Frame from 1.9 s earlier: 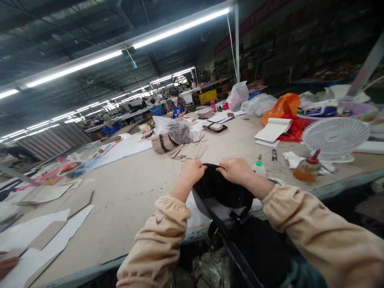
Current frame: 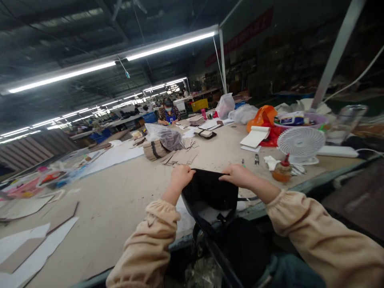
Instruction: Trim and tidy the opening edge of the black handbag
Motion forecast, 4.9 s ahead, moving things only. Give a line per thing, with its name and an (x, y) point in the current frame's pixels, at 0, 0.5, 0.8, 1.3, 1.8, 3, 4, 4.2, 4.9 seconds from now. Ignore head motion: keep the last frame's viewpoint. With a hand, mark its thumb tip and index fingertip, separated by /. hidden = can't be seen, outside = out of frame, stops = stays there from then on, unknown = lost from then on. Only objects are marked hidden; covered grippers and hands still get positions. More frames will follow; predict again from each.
left hand: (194, 171)/(190, 175) (196, 170)/(191, 173) (197, 172)/(193, 175) (193, 170)/(193, 175) (191, 182)/(193, 175) (195, 171)/(193, 175) (195, 176)/(191, 168) (194, 179)/(190, 174) (195, 181)/(192, 168)
right hand: (220, 177)/(225, 180) (223, 181)/(232, 186) (223, 186)/(236, 192) (198, 171)/(202, 172) (201, 169)/(203, 171) (202, 170)/(204, 172) (199, 170)/(200, 171) (198, 170)/(199, 171) (202, 169)/(203, 170)

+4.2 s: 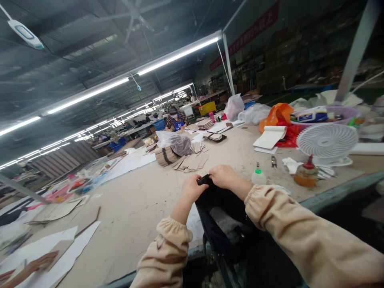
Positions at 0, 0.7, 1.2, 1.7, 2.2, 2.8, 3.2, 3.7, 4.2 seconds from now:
black handbag: (223, 216) (226, 215) (224, 212) (211, 214) (211, 217) (212, 217) (213, 215) (219, 212) (219, 209)
left hand: (207, 186)/(202, 181) (208, 188)/(203, 175) (194, 181)/(191, 184) (188, 182)/(187, 186) (193, 183)/(193, 180) (195, 184)/(194, 183) (194, 181)/(195, 181) stops
right hand: (210, 177)/(211, 178) (214, 175)/(215, 177) (211, 174)/(212, 174) (207, 177)/(208, 179) (205, 178)/(207, 181) (206, 178)/(207, 181) (205, 179)/(207, 181) (202, 179)/(203, 178) (200, 177)/(204, 179)

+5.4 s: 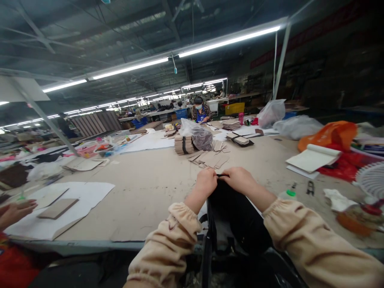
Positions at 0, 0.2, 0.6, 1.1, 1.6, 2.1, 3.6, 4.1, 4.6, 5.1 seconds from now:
right hand: (221, 178)/(222, 179) (222, 176)/(223, 179) (223, 177)/(224, 179) (221, 178)/(218, 178) (223, 176)/(220, 176) (225, 177)/(221, 177) (223, 178)/(219, 177) (222, 176)/(220, 178) (224, 176)/(219, 175) (225, 177)/(219, 166)

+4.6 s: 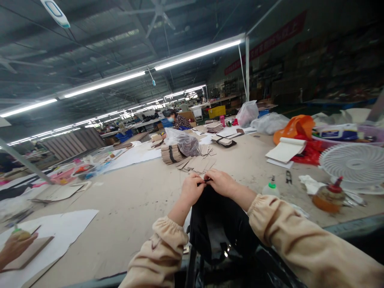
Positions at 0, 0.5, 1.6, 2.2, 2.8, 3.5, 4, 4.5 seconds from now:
right hand: (209, 182)/(205, 181) (211, 183)/(204, 172) (212, 182)/(207, 178) (212, 182)/(207, 180) stops

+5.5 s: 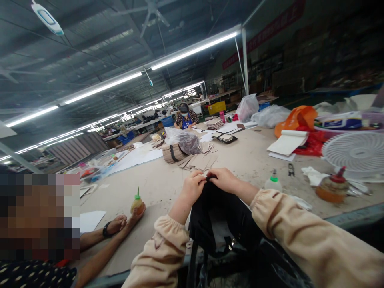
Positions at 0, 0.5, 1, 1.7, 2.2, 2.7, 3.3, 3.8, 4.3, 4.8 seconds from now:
black handbag: (222, 219) (221, 220) (222, 220) (224, 218) (225, 217) (226, 218) (226, 219) (228, 216) (227, 218) (250, 219)
left hand: (204, 181)/(207, 179) (205, 181)/(207, 181) (205, 181)/(208, 181) (203, 180)/(206, 181) (203, 179)/(205, 181) (203, 179)/(204, 180) (203, 178)/(207, 175) (203, 178)/(206, 178) (200, 179)/(204, 178) (215, 182)/(218, 181)
right hand: (212, 179)/(207, 178) (212, 179)/(206, 179) (212, 179)/(206, 179) (211, 180)/(205, 178) (210, 179)/(206, 179) (210, 179)/(207, 179) (210, 178)/(207, 179) (235, 206)/(230, 186) (242, 218)/(240, 214) (281, 212)/(282, 199)

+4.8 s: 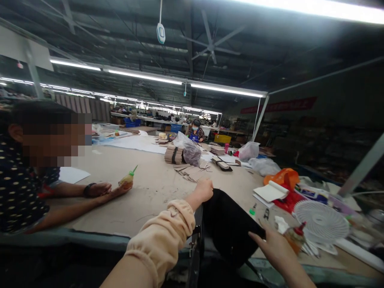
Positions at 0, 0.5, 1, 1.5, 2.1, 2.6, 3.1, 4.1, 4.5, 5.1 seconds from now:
left hand: (210, 189)/(213, 190) (211, 189)/(214, 192) (213, 193)/(216, 190) (213, 195)/(214, 192) (212, 194)/(213, 190) (212, 193)/(214, 191) (212, 194)/(215, 193) (215, 192)/(214, 195) (216, 198)/(215, 192) (215, 193)/(211, 194)
right hand: (253, 230)/(256, 223) (221, 193)/(218, 188) (222, 194)/(218, 192) (223, 193)/(221, 188) (221, 194)/(221, 187) (219, 193)/(221, 188) (220, 193)/(221, 190) (221, 196)/(221, 189) (225, 195)/(221, 188) (228, 197)/(229, 192)

